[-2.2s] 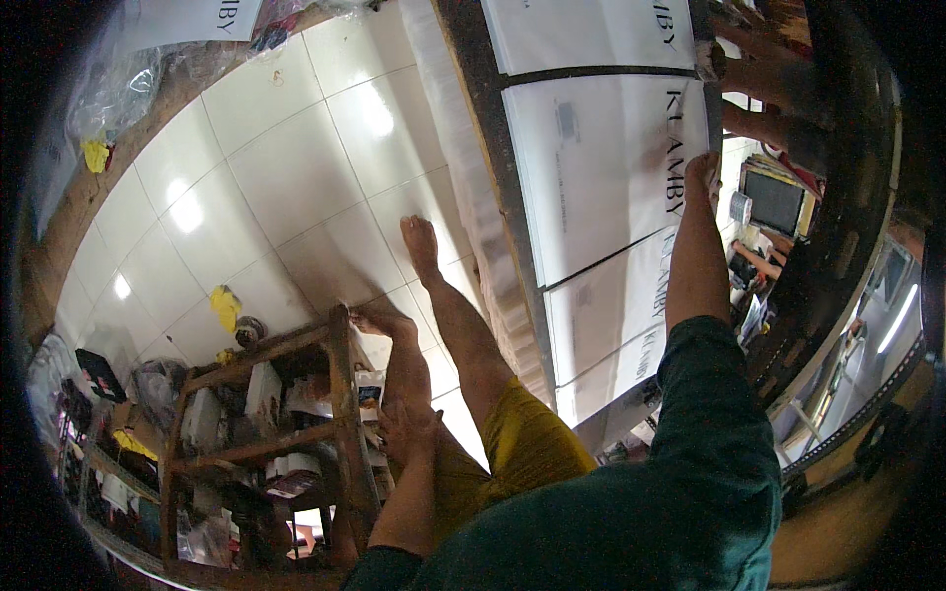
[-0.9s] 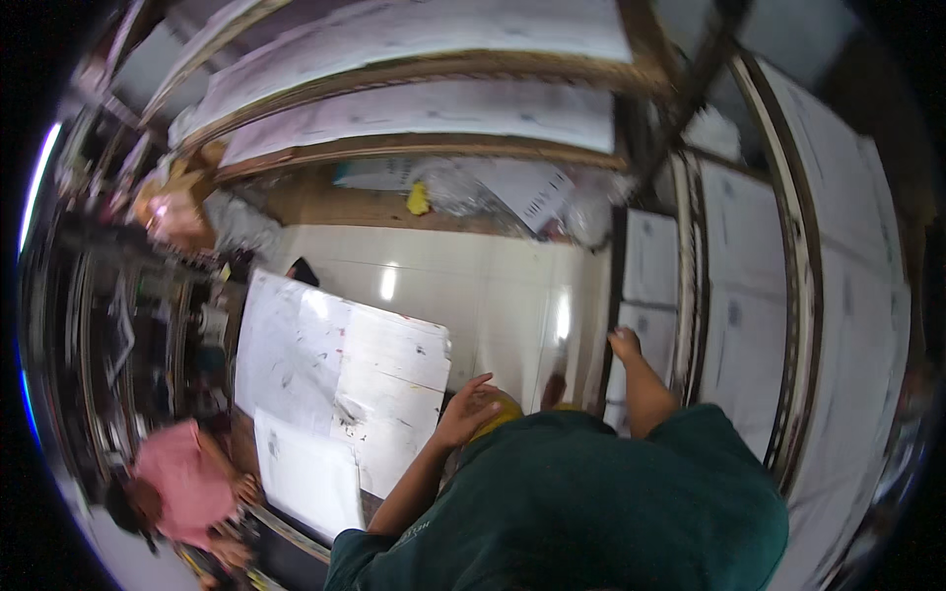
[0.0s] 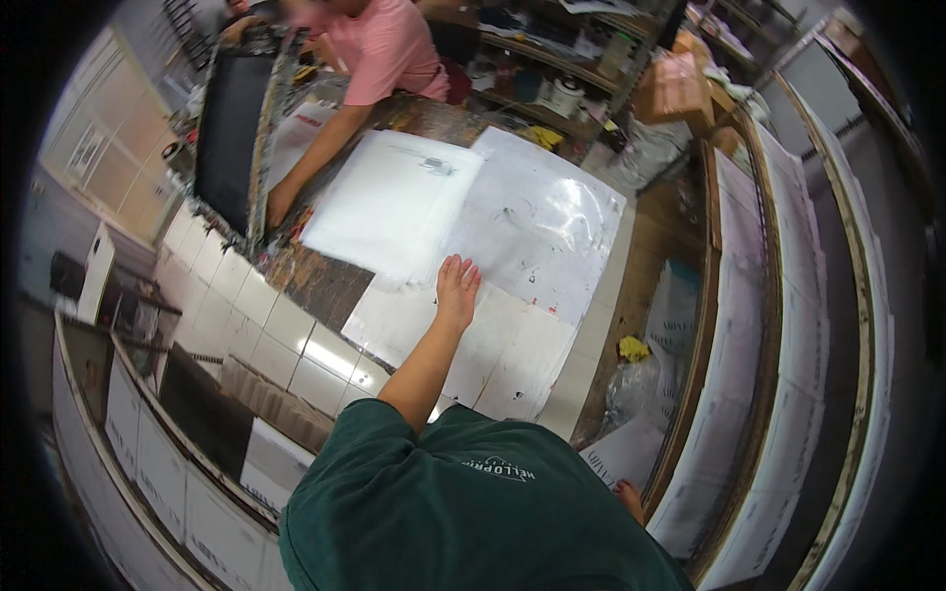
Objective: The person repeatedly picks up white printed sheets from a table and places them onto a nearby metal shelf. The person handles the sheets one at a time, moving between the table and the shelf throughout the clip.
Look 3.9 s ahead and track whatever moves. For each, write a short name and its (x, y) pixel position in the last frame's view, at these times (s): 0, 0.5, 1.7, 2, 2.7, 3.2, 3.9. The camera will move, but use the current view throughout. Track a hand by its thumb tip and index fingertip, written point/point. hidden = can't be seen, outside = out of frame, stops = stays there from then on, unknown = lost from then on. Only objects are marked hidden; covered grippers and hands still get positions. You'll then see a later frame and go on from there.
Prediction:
white KLAMBY printed sheet: (300, 140) (300, 140) (618, 285) (755, 338) (793, 409) (751, 431) (569, 479)
left hand: (455, 260)/(454, 257) (405, 253)/(411, 251) (666, 341)/(665, 324) (691, 290)/(724, 306) (702, 299)/(768, 334) (693, 322)/(741, 356) (670, 382)/(665, 362)
right hand: (619, 480)/(620, 478) (639, 453)/(642, 447) (692, 288)/(690, 276) (824, 392)/(826, 368) (824, 511)/(832, 489) (766, 547)/(769, 535) (576, 558)/(584, 554)

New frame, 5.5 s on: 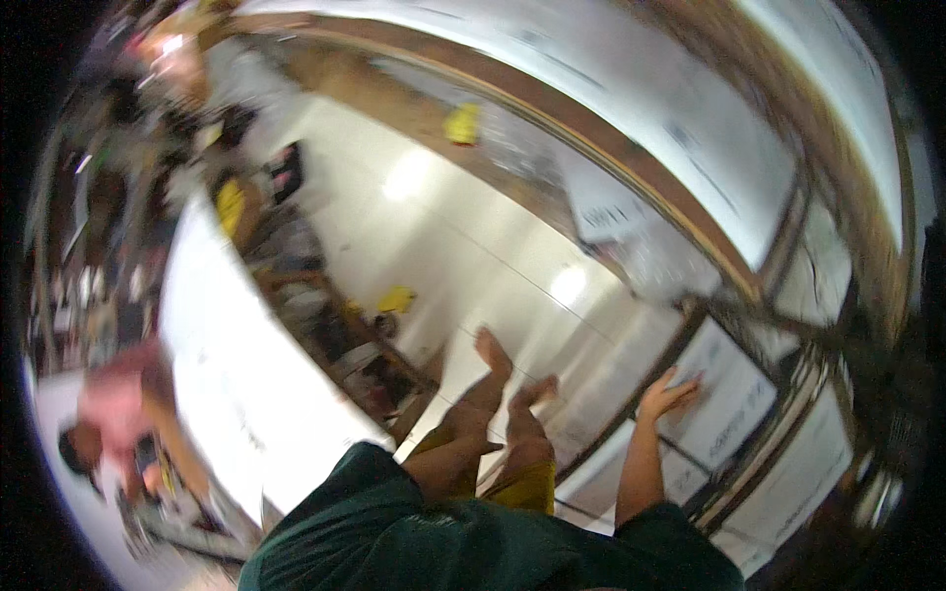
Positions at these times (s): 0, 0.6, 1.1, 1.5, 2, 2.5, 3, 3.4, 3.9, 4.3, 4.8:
white KLAMBY printed sheet: hidden (201, 396) (211, 370) (205, 354) (120, 271) (132, 139) (176, 111) (204, 125) (204, 140) stops
left hand: (531, 445)/(531, 428) (262, 357)/(249, 360) (271, 342)/(259, 336) (254, 340)/(240, 331) (144, 235)/(137, 231) (151, 121)/(148, 122) (159, 121)/(153, 136) (190, 204)/(192, 229) (226, 225)/(222, 275) unknown
right hand: (675, 369)/(703, 375) (627, 247)/(628, 227) (429, 137)/(425, 131) (318, 130)/(314, 131) (221, 131)/(226, 135) (165, 124)/(169, 132) (186, 107)/(188, 109) (203, 119)/(204, 117) (209, 128)/(208, 130) (203, 126)/(201, 129) (203, 136)/(200, 139)

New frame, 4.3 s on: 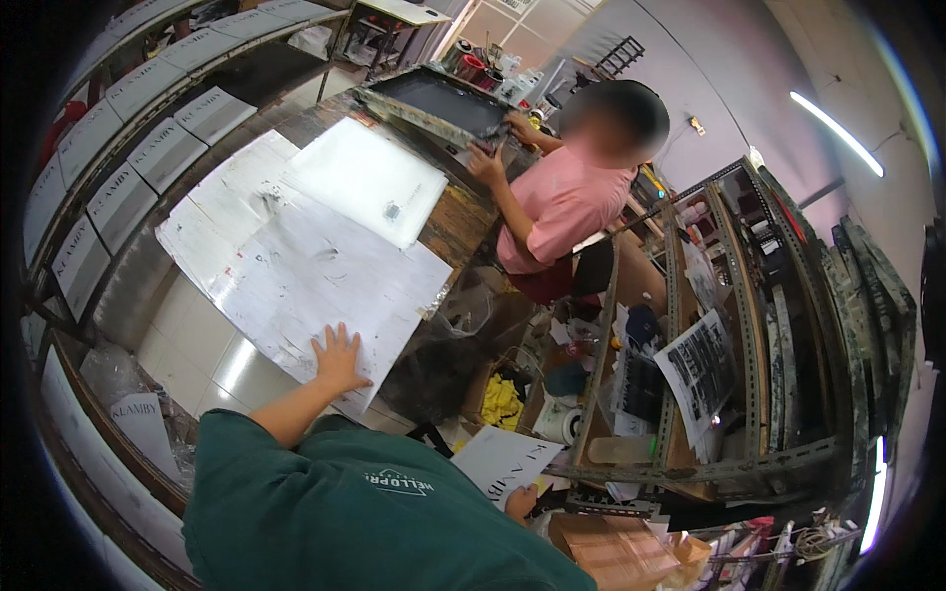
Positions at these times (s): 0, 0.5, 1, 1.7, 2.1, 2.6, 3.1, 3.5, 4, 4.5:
white KLAMBY printed sheet: (500, 462) (497, 467) (499, 456) (503, 459) (586, 539) outside hidden hidden hidden outside
white KLAMBY printed sheet: hidden (442, 119) (442, 119) (350, 249) (445, 234) (533, 366) (569, 426) (580, 421) (567, 417) (593, 445)
right hand: (522, 488)/(527, 484) (520, 477)/(525, 472) (530, 477)/(538, 470) (546, 491)/(553, 485) (666, 570)/(669, 549) unknown

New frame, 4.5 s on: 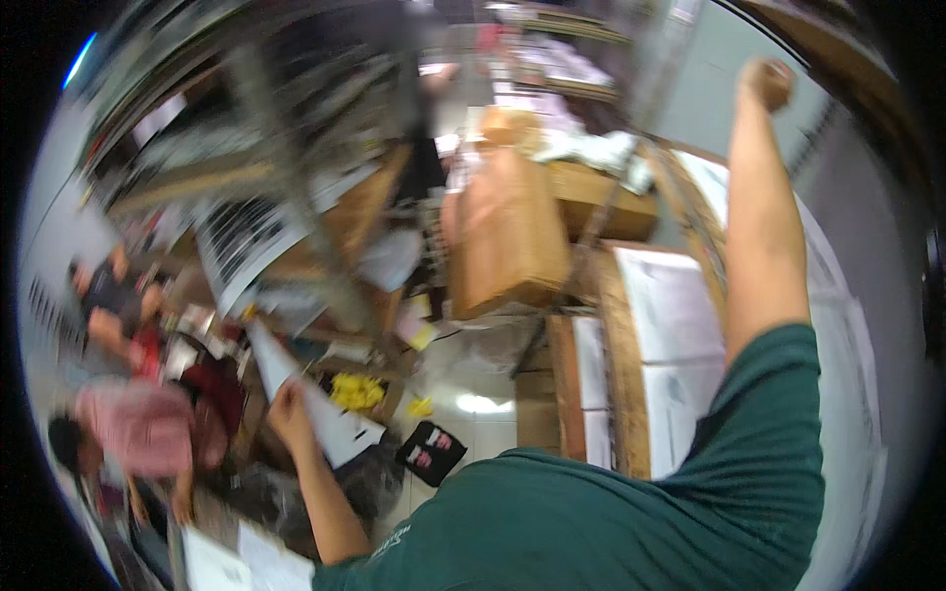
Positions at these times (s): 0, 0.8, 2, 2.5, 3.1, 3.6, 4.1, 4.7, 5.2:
white KLAMBY printed sheet: (313, 402) (339, 497) (351, 462) (359, 472) (591, 334) (819, 402) (821, 398) stops
white KLAMBY printed sheet: hidden hidden (153, 566) outside (237, 517) (279, 447) (361, 440) (372, 460) (382, 462)
left hand: (297, 390)/(294, 382) (353, 478)/(354, 475) outside/(286, 587) (260, 586)/(264, 578) (237, 516)/(240, 512) (280, 463)/(286, 455) (320, 439)/(329, 436) (334, 449)/(345, 448) (332, 461)/(344, 458)
right hand: (763, 64)/(767, 63) (377, 454)/(368, 455) (372, 433)/(347, 431) (381, 441)/(346, 433) (830, 182)/(795, 136) (899, 417)/(897, 392) (888, 418)/(886, 394) (892, 415)/(890, 393) (908, 361)/(910, 348)

